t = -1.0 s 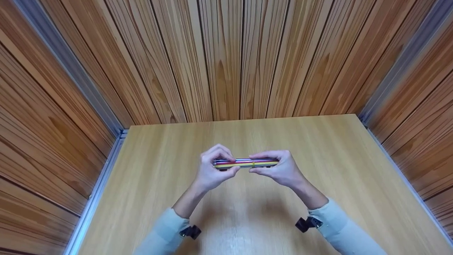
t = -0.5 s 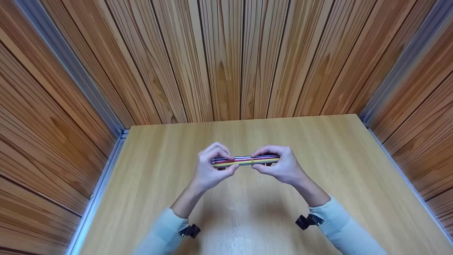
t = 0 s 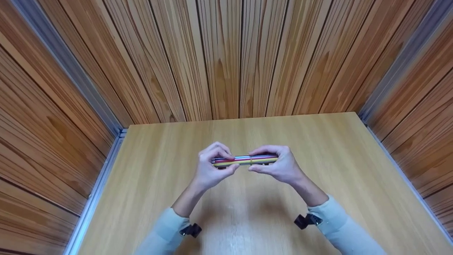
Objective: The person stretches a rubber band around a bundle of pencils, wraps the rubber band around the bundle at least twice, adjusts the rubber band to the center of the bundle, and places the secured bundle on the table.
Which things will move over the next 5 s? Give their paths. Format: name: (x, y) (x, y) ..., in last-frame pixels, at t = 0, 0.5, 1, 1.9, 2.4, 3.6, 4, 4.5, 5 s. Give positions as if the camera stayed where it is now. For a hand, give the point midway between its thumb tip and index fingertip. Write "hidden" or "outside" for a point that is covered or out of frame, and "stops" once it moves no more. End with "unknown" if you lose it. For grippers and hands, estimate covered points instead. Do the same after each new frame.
bundle of colored pencils: (245, 160) (243, 160) (242, 161) (243, 162) (242, 165) (244, 150) (242, 151) (240, 164) (241, 170)
rubber band: (251, 160) (250, 160) (249, 161) (249, 162) (246, 165) (249, 149) (247, 151) (243, 163) (244, 170)
left hand: (239, 163) (239, 162) (237, 162) (240, 165) (238, 167) (236, 152) (234, 153) (230, 166) (231, 172)
right hand: (254, 162) (254, 161) (253, 163) (254, 167) (249, 164) (258, 152) (257, 152) (254, 164) (256, 171)

